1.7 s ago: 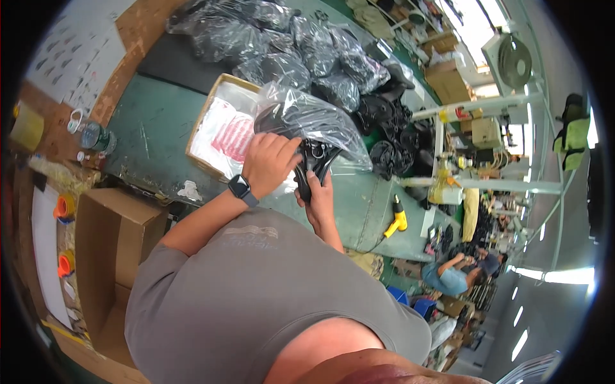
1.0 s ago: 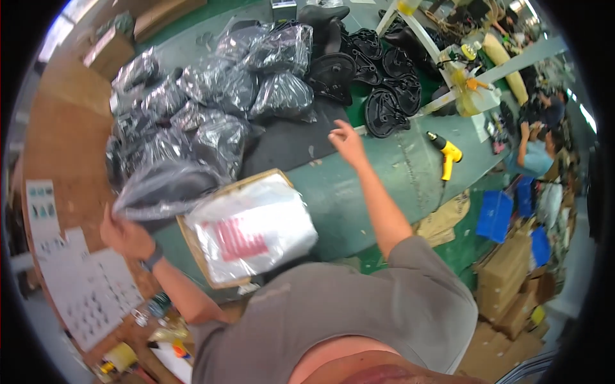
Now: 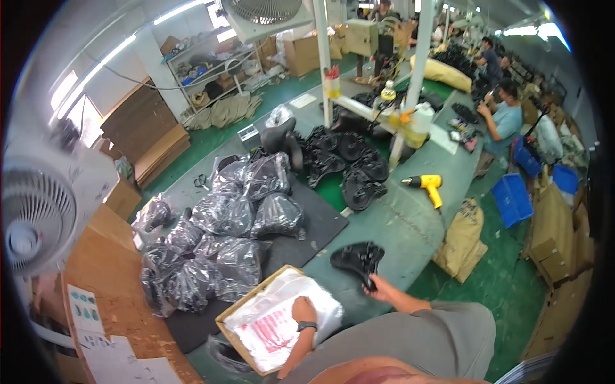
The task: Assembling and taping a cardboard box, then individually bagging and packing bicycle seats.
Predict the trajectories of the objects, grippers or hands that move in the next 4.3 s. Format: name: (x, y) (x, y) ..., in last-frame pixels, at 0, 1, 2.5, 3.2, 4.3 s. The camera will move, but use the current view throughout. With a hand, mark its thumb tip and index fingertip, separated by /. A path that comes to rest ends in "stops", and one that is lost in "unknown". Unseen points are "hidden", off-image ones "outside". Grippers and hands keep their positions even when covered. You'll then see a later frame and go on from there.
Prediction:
black bicycle seat: (358, 262) (321, 300) (351, 287) (227, 289) hidden
clear plastic bag: (282, 320) (276, 317) (347, 279) (226, 291) hidden
black bicycle seat: (360, 190) (360, 190) (360, 190) (360, 198) (383, 289)
left hand: (307, 297)/(306, 300) (288, 308)/(294, 308) (341, 315)/(338, 313) (123, 350)/(119, 344) (302, 307)/(302, 306)
right hand: (370, 275)/(364, 281) (334, 308)/(336, 298) (369, 310)/(370, 287) (376, 207)/(378, 196) (397, 306)/(403, 288)

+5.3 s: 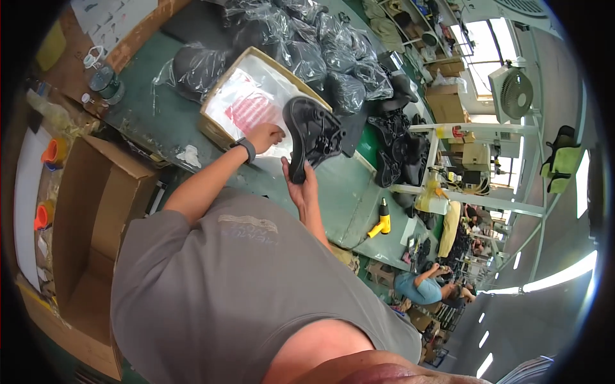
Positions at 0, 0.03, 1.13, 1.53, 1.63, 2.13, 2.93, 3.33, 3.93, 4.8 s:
black bicycle seat: (310, 132) (307, 128) (284, 122) (316, 132) (320, 128) (267, 66) (237, 38) (237, 38) hidden hidden
clear plastic bag: (255, 110) (252, 109) (286, 116) (324, 109) (325, 107) (256, 56) (239, 35) (239, 35) hidden hidden
black bicycle seat: (385, 130) (385, 130) (385, 130) (385, 130) (385, 130) (385, 130) (385, 124) (356, 151) (306, 193) (263, 134)
clear plastic bag: hidden hidden hidden hidden hidden hidden (247, 119) (247, 119) (257, 121) (259, 116)
left hand: (275, 133)/(276, 137) (276, 134)/(277, 137) (341, 147)/(341, 145) (304, 141)/(301, 126) (309, 135)/(306, 124) (276, 18)/(279, 12) (282, 140)/(284, 138) (276, 152)/(268, 149) (273, 127)/(274, 132) (297, 105)/(294, 105)
right hand: (303, 162)/(294, 156) (302, 156)/(291, 151) (290, 171)/(303, 150) (317, 161)/(323, 148) (320, 157)/(328, 143) (315, 118)/(324, 98) (365, 114)/(369, 136) (333, 170)/(341, 166) (293, 205)/(290, 209) (264, 152)/(284, 133)

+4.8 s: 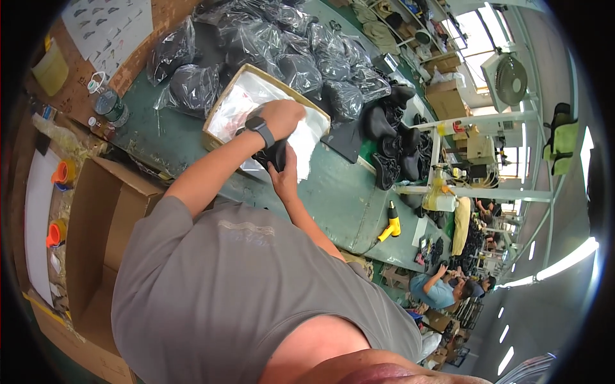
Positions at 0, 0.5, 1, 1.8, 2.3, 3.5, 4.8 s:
black bicycle seat: (269, 146) (294, 140) (227, 59) hidden hidden hidden hidden
clear plastic bag: (264, 130) (298, 119) (236, 54) hidden hidden hidden hidden
black bicycle seat: (385, 170) (385, 170) (385, 170) (385, 170) (385, 168) (351, 192) (339, 187)
black bicycle seat: hidden hidden hidden (387, 144) (387, 144) (385, 148) (342, 219)
black bicycle seat: hidden hidden hidden (410, 164) (410, 164) (410, 164) (402, 177)
left hand: (300, 117)/(297, 118) (280, 148)/(280, 140) (324, 179)/(333, 162) (277, 212)/(279, 202) (308, 228)/(310, 215) (338, 194)/(344, 185) (362, 124)/(355, 124)
right hand: (271, 164)/(290, 145) (295, 168)/(300, 159) (257, 87)/(260, 77) (324, 234)/(321, 234) (389, 174)/(394, 178) (389, 153)/(392, 149) (386, 181)/(382, 186)

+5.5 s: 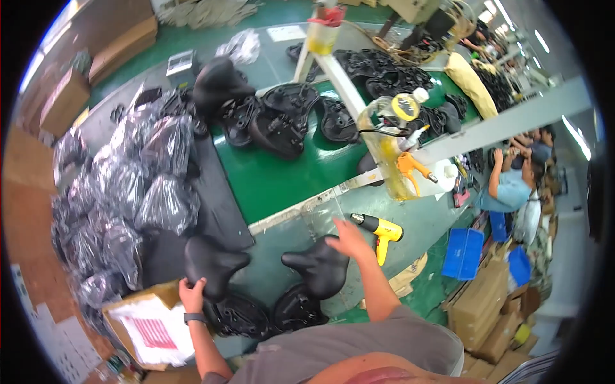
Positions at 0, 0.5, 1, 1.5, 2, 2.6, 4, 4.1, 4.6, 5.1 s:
black bicycle seat: (320, 265) (333, 263) stops
black bicycle seat: (212, 263) (199, 278) stops
black bicycle seat: (278, 132) (270, 143) (268, 223) (273, 267) stops
black bicycle seat: (291, 100) (291, 100) (291, 100) (287, 101) (294, 123) (296, 225) stops
black bicycle seat: (220, 84) (220, 84) (220, 84) (220, 84) (220, 84) (229, 81) (279, 164) stops
black bicycle seat: hidden hidden hidden hidden hidden hidden (224, 80) (220, 85) (248, 117) (237, 138)
left hand: (201, 280)/(191, 278) (215, 256)/(197, 249) (233, 264)/(226, 257) (237, 273)/(229, 256) (237, 273)/(229, 258) (243, 271)/(233, 255) (242, 276)/(233, 259) (240, 278)/(231, 262) stops
right hand: (329, 243)/(335, 217) (258, 161)/(261, 123) (262, 241)/(255, 224) (278, 130)/(282, 114) (291, 135)/(295, 126) (248, 100)/(267, 71) (220, 91)/(218, 67) (221, 98)/(218, 74) (247, 138)/(252, 119) (322, 93)/(326, 95)

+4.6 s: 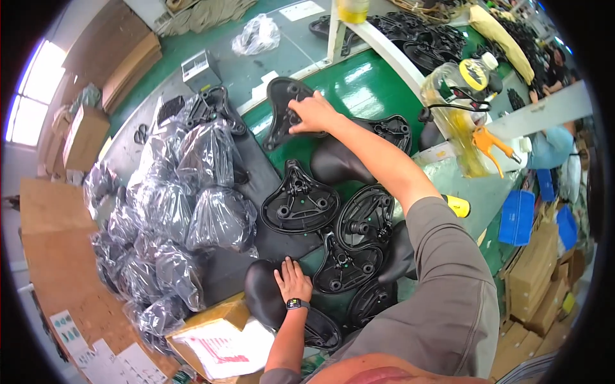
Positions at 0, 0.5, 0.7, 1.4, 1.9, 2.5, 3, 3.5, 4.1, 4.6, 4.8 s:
black bicycle seat: (266, 291) (266, 291) (266, 291) (266, 291) (266, 291) (260, 276) (283, 324) (288, 377) outside outside outside
black bicycle seat: (288, 108) (280, 133) stops
black bicycle seat: hidden hidden hidden (389, 51) (378, 81) (365, 106) (365, 106) hidden hidden hidden hidden
left hand: (303, 276)/(294, 262) (303, 280)/(294, 266) (301, 285)/(293, 271) (300, 288)/(292, 275) (301, 278)/(292, 265) (288, 276)/(286, 268) (276, 316)/(251, 311) (312, 379)/(309, 376) (269, 331)/(264, 328) (268, 330)/(267, 327) (261, 322)/(269, 324)
right hand: (293, 132)/(294, 109) (360, 67)/(364, 69) (384, 53)/(384, 58) (388, 35)/(387, 37) (371, 101)/(363, 105) (366, 315)/(361, 302) (368, 338)/(358, 322) (330, 344)/(314, 348) outside/(348, 383) (304, 382)/(303, 373) (285, 375)/(288, 364)

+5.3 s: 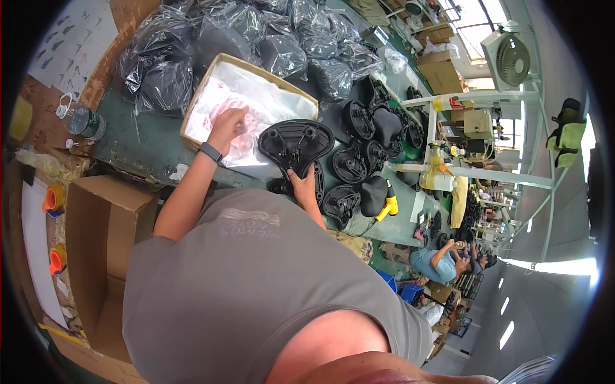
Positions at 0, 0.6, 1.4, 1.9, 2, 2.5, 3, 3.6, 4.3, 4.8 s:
black bicycle seat: (288, 185) (288, 185) (288, 185) (288, 185) (302, 182) (318, 174) (312, 140) (306, 121) (306, 156) (331, 164)
black bicycle seat: (296, 146) (254, 126) (333, 154) outside hidden hidden hidden hidden hidden hidden
clear plastic bag: (240, 125) (254, 121) (314, 139) outside hidden hidden hidden hidden hidden hidden
clear plastic bag: hidden hidden hidden (270, 129) (270, 129) (270, 129) (243, 125) (226, 147) (267, 165) (259, 166)
left hand: (245, 113)/(246, 115) (287, 123)/(293, 119) (304, 127)/(317, 122) outside (266, 66)/(265, 61) (270, 143)/(265, 144) (262, 145)/(265, 143) (177, 123)/(185, 122) (276, 176)/(279, 180) (242, 154)/(243, 159)
right hand: (291, 171)/(306, 159) (261, 159)/(277, 134) (297, 189)/(316, 163) (283, 190)/(276, 194) (282, 179)/(275, 184) (318, 185)/(305, 180) (308, 174)/(293, 160) (308, 160)/(294, 147) (306, 189)/(297, 186) (326, 211)/(322, 189)

